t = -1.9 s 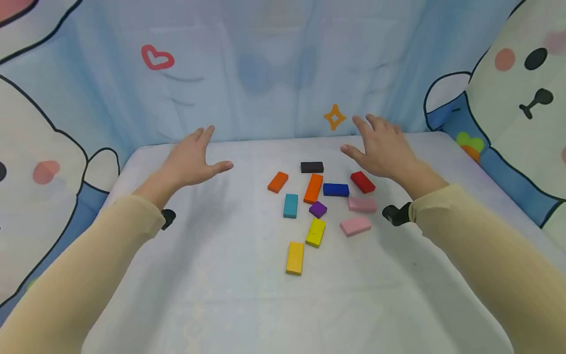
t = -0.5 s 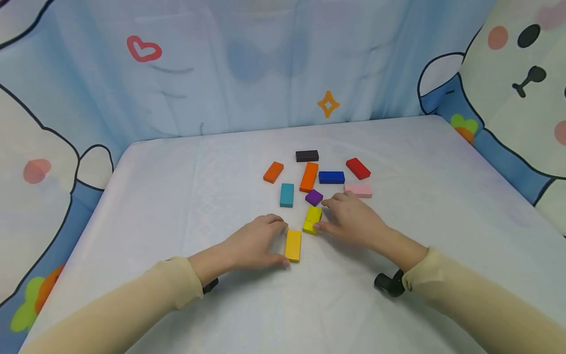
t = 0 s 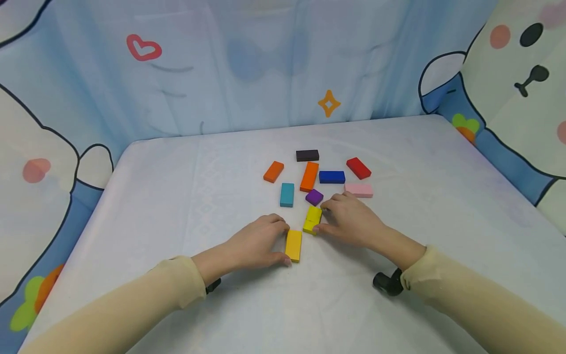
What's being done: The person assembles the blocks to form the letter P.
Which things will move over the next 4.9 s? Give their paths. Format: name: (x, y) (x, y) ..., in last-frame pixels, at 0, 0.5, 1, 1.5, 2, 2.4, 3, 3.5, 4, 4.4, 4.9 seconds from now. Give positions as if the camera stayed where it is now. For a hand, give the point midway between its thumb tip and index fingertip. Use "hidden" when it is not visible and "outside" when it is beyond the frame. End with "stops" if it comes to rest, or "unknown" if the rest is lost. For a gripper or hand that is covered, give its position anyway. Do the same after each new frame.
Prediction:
golden yellow rectangular block: (294, 246) (294, 245) (293, 245) (293, 245) (291, 247) (279, 250) (252, 253) (227, 254) (208, 261) (195, 266) (186, 269)
bright yellow block: (312, 219) (307, 218) (298, 217) (298, 218) (296, 218) (283, 221) (255, 224) (230, 226) (211, 232) (198, 236) (190, 239)
left hand: (306, 244) (306, 244) (306, 243) (306, 243) (304, 244) (291, 247) (265, 250) (241, 251) (223, 256) (210, 262) (202, 264)
right hand: (333, 219) (327, 220) (317, 218) (319, 220) (316, 222) (304, 225) (277, 226) (254, 227) (236, 231) (224, 237) (216, 240)

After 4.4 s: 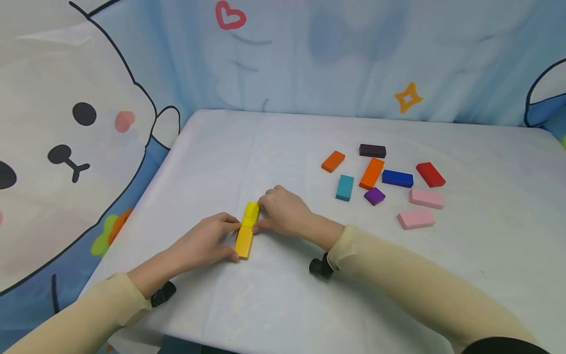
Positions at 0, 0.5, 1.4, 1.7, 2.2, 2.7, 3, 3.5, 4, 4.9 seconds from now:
right hand: (274, 219) (266, 221) (264, 221) (265, 221) (264, 220) (264, 217) (264, 216) (270, 210) (296, 203) (363, 155)

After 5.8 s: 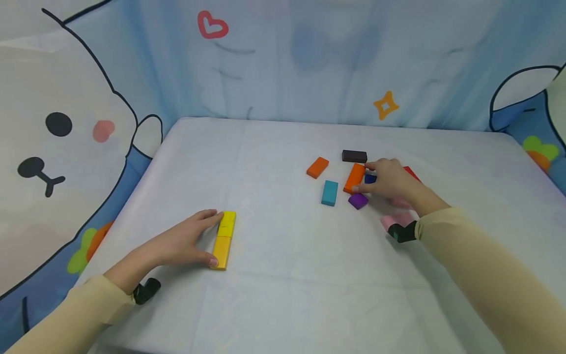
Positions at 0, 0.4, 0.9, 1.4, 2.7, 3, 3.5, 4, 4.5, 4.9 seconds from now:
long orange block: (354, 178) (354, 178) (348, 193) (344, 215) (327, 232) (311, 230) (289, 222) (279, 213) (267, 198) (255, 194)
small purple block: (358, 201) (358, 201) (358, 212) stops
right hand: (373, 176) (372, 179) (365, 194) (358, 214) (344, 230) (329, 228) (309, 220) (298, 210) (289, 196) (277, 191)

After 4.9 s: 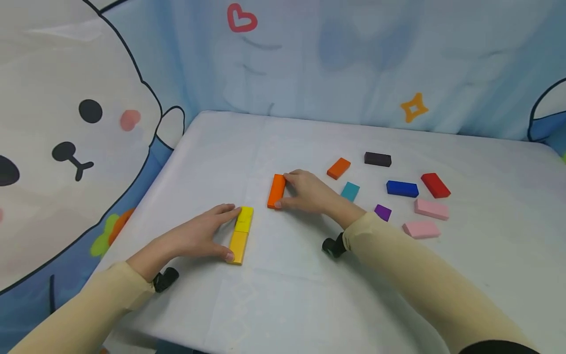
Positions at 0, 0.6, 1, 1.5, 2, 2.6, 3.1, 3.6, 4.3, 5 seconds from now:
long orange block: (276, 192) (252, 190) stops
right hand: (295, 190) (271, 189) (268, 189) unknown

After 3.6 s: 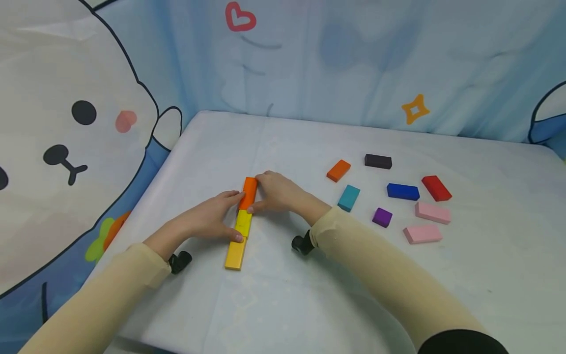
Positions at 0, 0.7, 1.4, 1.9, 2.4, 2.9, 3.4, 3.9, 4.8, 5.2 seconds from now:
short orange block: (339, 170) (339, 170) (339, 170) (339, 170) (338, 171) (338, 171) (322, 170) (294, 170) (263, 169) (260, 169)
right hand: (269, 195) (270, 193) (325, 167) (362, 168) (359, 173) (359, 173) (342, 171) (315, 170) (284, 168) (280, 166)

